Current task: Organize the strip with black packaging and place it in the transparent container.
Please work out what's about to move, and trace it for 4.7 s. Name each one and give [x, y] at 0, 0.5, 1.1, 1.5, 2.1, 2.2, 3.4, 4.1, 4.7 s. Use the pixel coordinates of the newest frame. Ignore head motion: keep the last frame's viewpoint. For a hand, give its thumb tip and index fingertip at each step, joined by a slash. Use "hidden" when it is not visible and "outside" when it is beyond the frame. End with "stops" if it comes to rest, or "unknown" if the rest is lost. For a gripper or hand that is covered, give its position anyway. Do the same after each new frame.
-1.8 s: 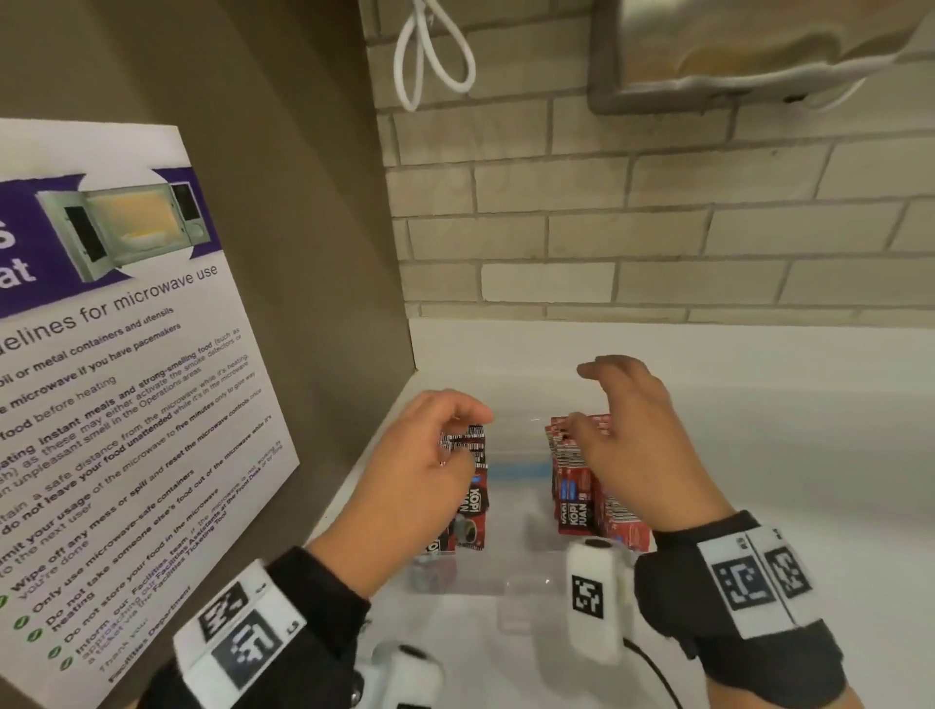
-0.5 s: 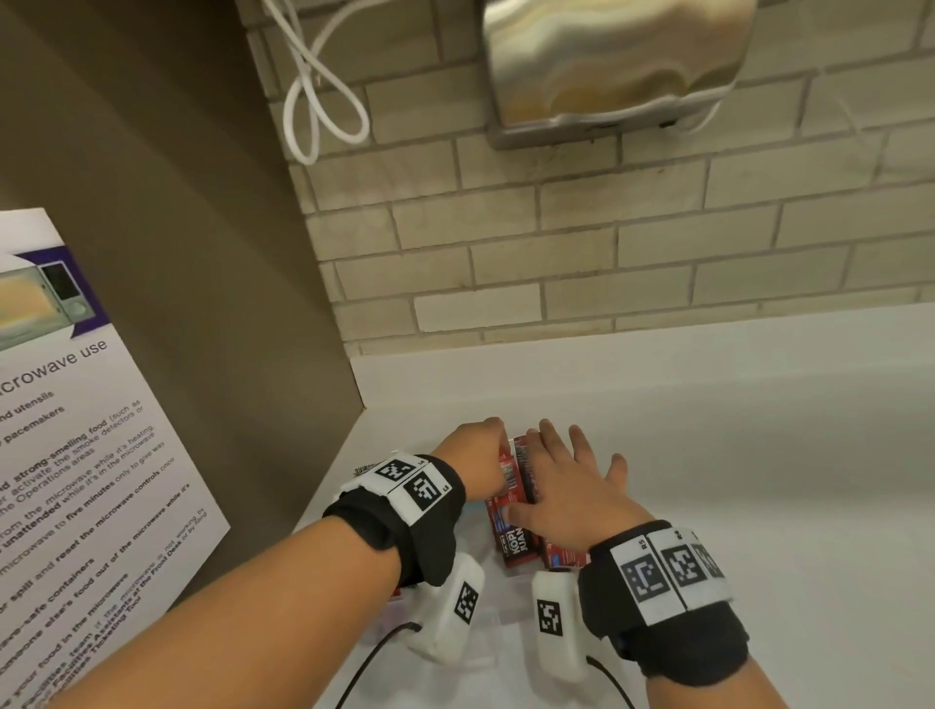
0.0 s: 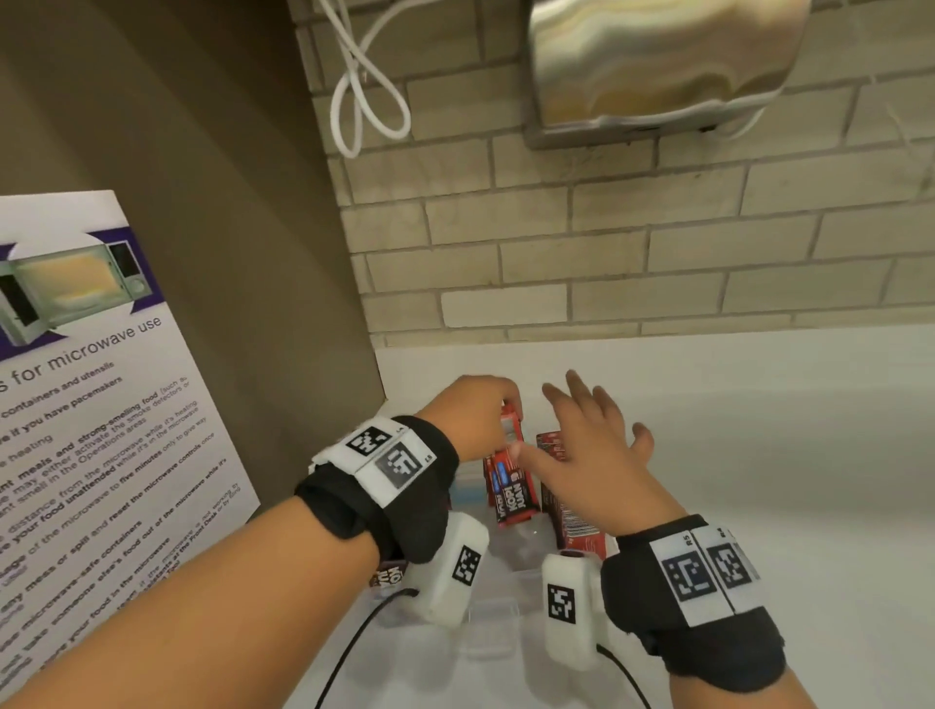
bunch of red and black coffee sachets: [510, 471] [448, 438] [357, 458] [360, 473] [322, 468] [319, 472] [320, 450] [220, 485] [276, 483]
red and black coffee sachet: hidden hidden hidden hidden [395, 420] [385, 450] [400, 483] [428, 533] [426, 536]
left hand: [507, 428]/[522, 410] [459, 421]/[464, 370] [386, 450]/[422, 430] [395, 472]/[420, 446] [376, 466]/[375, 428] [370, 461]/[367, 426] [365, 475]/[354, 443] [290, 485]/[283, 447] [335, 492]/[331, 456]
right hand: [508, 435]/[540, 374] [426, 474]/[431, 411] [349, 486]/[364, 421] [358, 506]/[417, 394] [394, 456]/[421, 470] [378, 468]/[410, 476] [420, 455]/[405, 447] [459, 514]/[448, 516] [410, 473]/[439, 461]

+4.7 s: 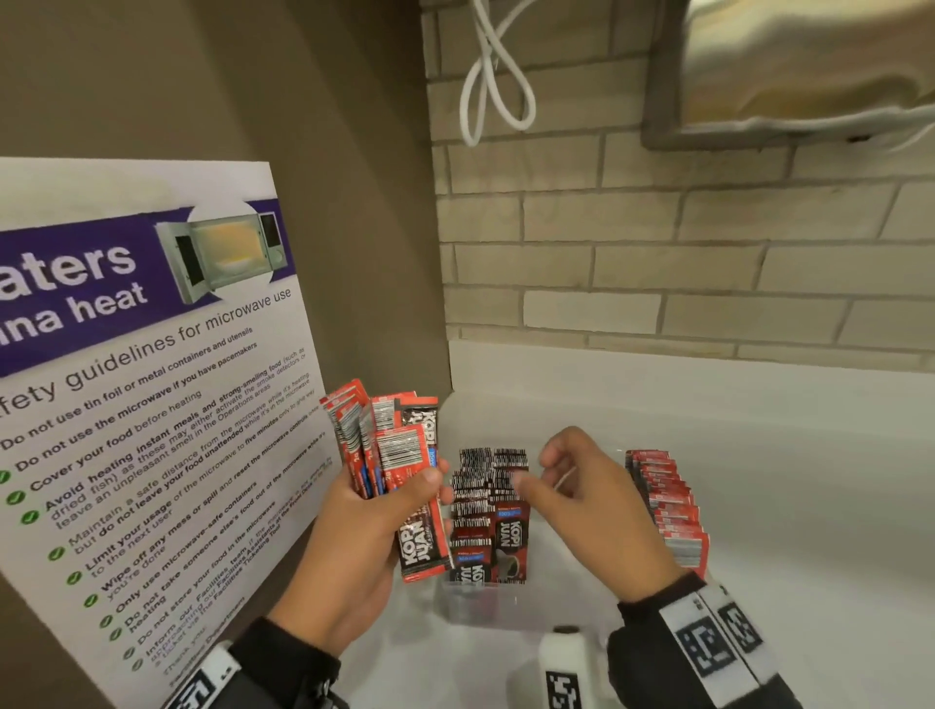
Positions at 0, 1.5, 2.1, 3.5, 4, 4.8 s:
bunch of red and black coffee sachets: [394, 468] [439, 437] [408, 408] [439, 457] [412, 453] [347, 461]
red and black coffee sachet: hidden [530, 445] [545, 522] [517, 561] [517, 561] hidden
red and black coffee sachet: hidden hidden hidden [481, 468] [466, 443] [516, 543]
left hand: [441, 484]/[434, 446] [477, 472]/[469, 433] [450, 454]/[435, 406] [484, 473]/[495, 445] [469, 465]/[467, 441] [390, 470]/[396, 451]
right hand: [510, 474]/[539, 466] [514, 459]/[573, 392] [555, 521]/[562, 519] [478, 492]/[492, 476] [487, 479]/[468, 466] [532, 531]/[536, 534]

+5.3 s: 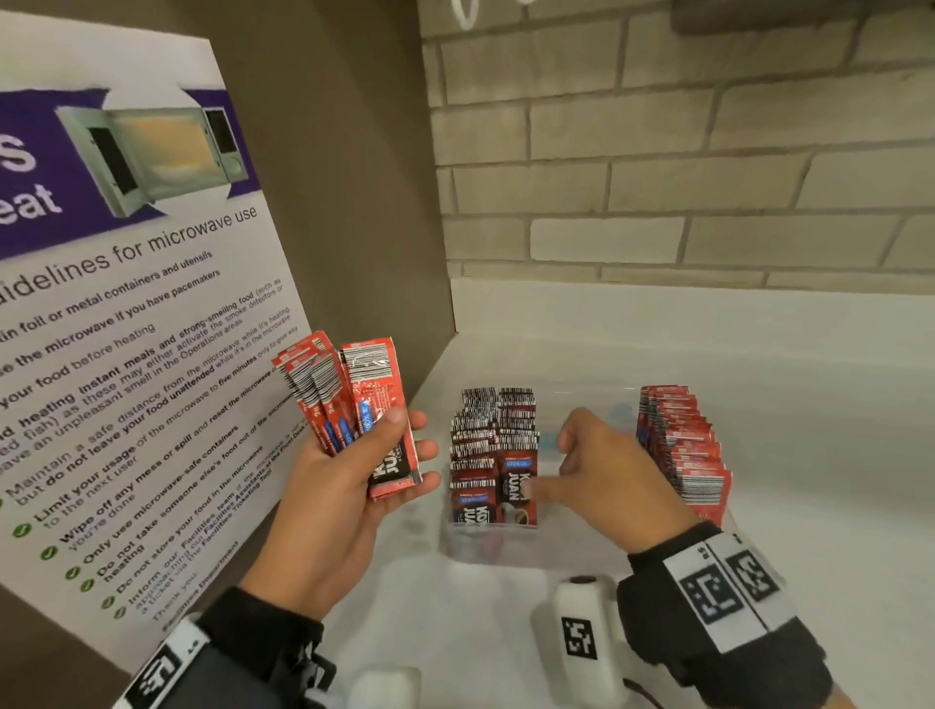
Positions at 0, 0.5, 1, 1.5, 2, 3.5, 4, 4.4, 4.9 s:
bunch of red and black coffee sachets: [358, 412] [460, 392] [449, 386] [478, 417] [466, 403] [343, 385] [411, 406] [414, 409] [390, 388]
red and black coffee sachet: [517, 487] [542, 503] [542, 503] hidden hidden hidden hidden hidden hidden
red and black coffee sachet: hidden [522, 394] [540, 371] [573, 408] [542, 446] [516, 488] [530, 504] stops
red and black coffee sachet: hidden hidden hidden hidden hidden [387, 392] [475, 426] [486, 429] [486, 415]
left hand: [399, 414]/[404, 391] [509, 396]/[541, 388] [518, 435]/[533, 392] [538, 464]/[542, 412] [537, 469]/[546, 422] [395, 384]/[409, 367] [478, 425]/[498, 415] [458, 408]/[512, 423] [478, 422]/[467, 404]
right hand: [522, 476]/[555, 447] [496, 427]/[520, 394] [505, 403]/[537, 361] [566, 391]/[547, 404] [551, 386]/[531, 367] [541, 489]/[551, 477] [512, 408]/[504, 390] [494, 415]/[489, 393] [538, 404]/[497, 393]

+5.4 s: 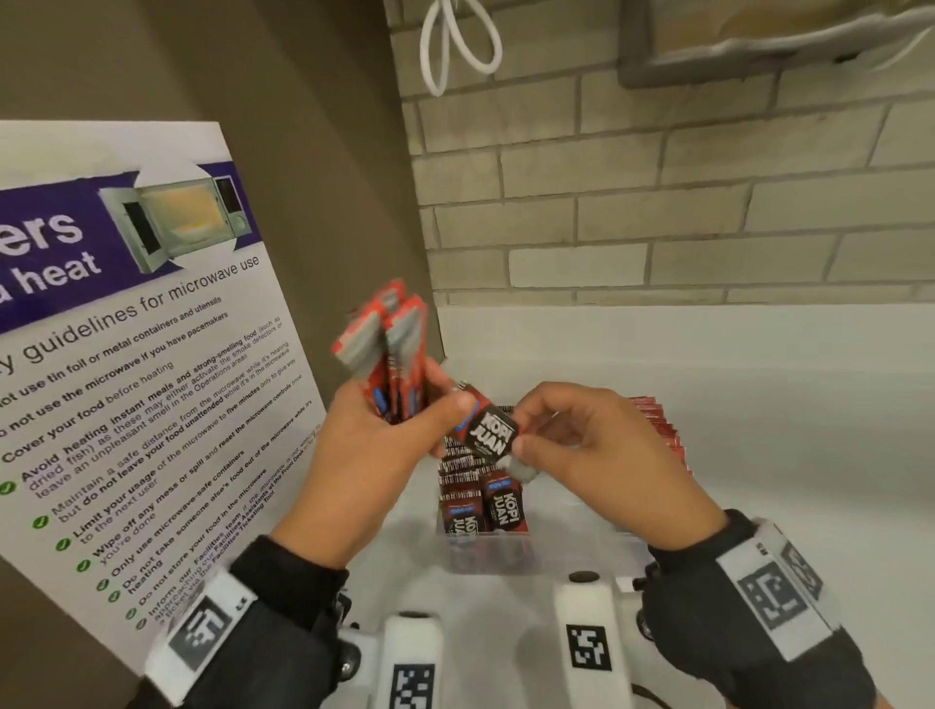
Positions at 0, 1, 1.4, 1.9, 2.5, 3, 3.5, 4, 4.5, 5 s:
bunch of red and black coffee sachets: [387, 363] [376, 494] [388, 502] [354, 478] [409, 434] [387, 434] [379, 424] [413, 357] [337, 417] [359, 435]
red and black coffee sachet: [489, 433] [496, 496] [498, 485] [498, 498] [498, 498] [498, 498] [498, 498] [498, 498] hidden hidden
red and black coffee sachet: hidden hidden hidden hidden [424, 434] [420, 424] [461, 421] [476, 442] [492, 497] [487, 508]
left hand: [473, 402]/[455, 391] [424, 512]/[419, 515] [434, 530]/[428, 528] [400, 476]/[409, 492] [432, 447]/[457, 424] [439, 444]/[459, 422] [427, 445]/[434, 421] [452, 389]/[446, 368] [392, 432]/[389, 418] [406, 457]/[407, 425]
right hand: [507, 440]/[505, 440] [492, 527]/[511, 465] [498, 517]/[511, 478] [519, 490]/[525, 443] [438, 490]/[463, 445] [441, 490]/[428, 438] [504, 405]/[514, 363] [510, 440]/[516, 439] [528, 504]/[526, 500] [523, 469]/[539, 453]

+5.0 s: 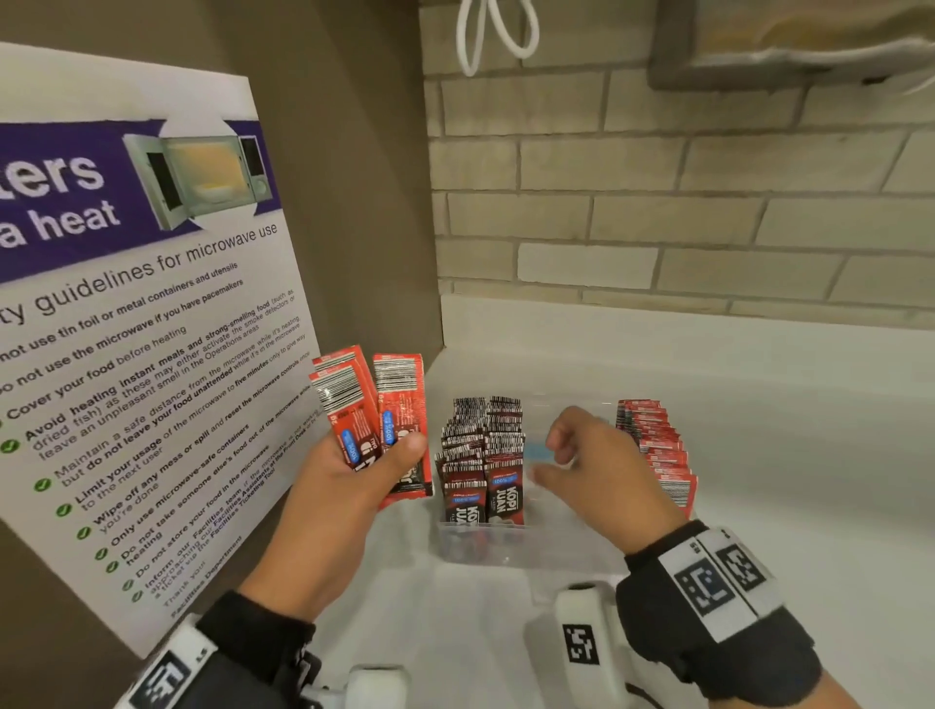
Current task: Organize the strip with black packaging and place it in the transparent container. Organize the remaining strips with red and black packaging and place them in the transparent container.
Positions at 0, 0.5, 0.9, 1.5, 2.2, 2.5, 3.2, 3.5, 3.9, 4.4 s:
bunch of red and black coffee sachets: [373, 417] [401, 423] [421, 420] [403, 363] [387, 399] [395, 406] [423, 422] [423, 422] [439, 419] [421, 389]
red and black coffee sachet: [402, 424] [466, 397] [468, 428] [493, 400] [508, 496] [504, 494] [505, 503] stops
red and black coffee sachet: hidden hidden hidden hidden hidden hidden hidden [453, 417] [467, 448] [482, 448]
left hand: [420, 443]/[420, 411] [442, 428]/[469, 416] [467, 451]/[474, 433] [462, 398]/[447, 395] [430, 421]/[434, 424] [434, 428]/[446, 431] [432, 425]/[459, 408] [434, 410]/[475, 399] [468, 454]/[493, 424] [462, 438]/[458, 409]
right hand: [529, 463]/[547, 448] [464, 446]/[467, 417] [488, 403]/[484, 341] [518, 425]/[533, 412] [510, 504]/[521, 508] [518, 491]/[519, 505] [490, 450]/[509, 432] [460, 461]/[458, 428] [475, 433]/[483, 377] [513, 432]/[519, 388]

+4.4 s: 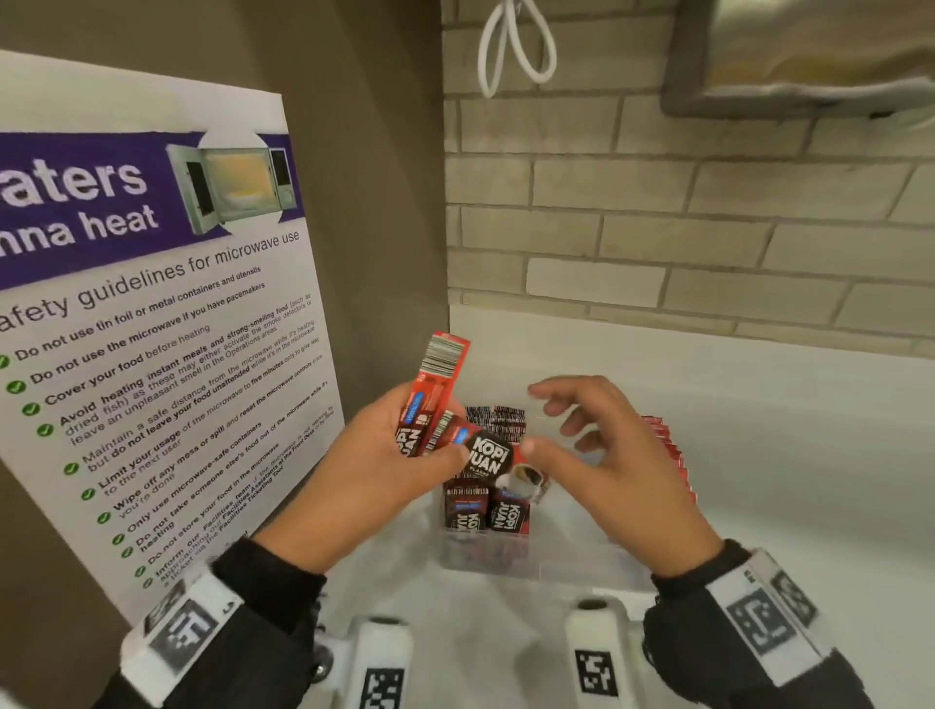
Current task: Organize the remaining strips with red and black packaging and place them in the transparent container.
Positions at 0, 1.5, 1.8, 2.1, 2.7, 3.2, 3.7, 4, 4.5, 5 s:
red and black coffee sachet: [486, 455] [510, 509] [510, 509] [510, 509] hidden hidden hidden hidden hidden hidden
red and black coffee sachet: [430, 395] [445, 468] [481, 412] [527, 457] [510, 503] [507, 508] [507, 514] [515, 513] stops
left hand: [467, 444]/[465, 416] [455, 486]/[475, 455] [476, 410]/[461, 391] [513, 432]/[507, 397] [415, 451]/[425, 435] [429, 401]/[465, 399] [441, 398]/[468, 393] [406, 391]/[436, 379] [581, 480]/[621, 454] [600, 536]/[647, 523]
right hand: [517, 441]/[525, 398] [501, 433]/[472, 377] [514, 437]/[519, 432] [529, 455]/[541, 460] [510, 492]/[541, 474] [549, 404]/[493, 442] [533, 410]/[469, 434] [549, 396]/[513, 423] [697, 443]/[670, 407] [685, 529]/[660, 462]

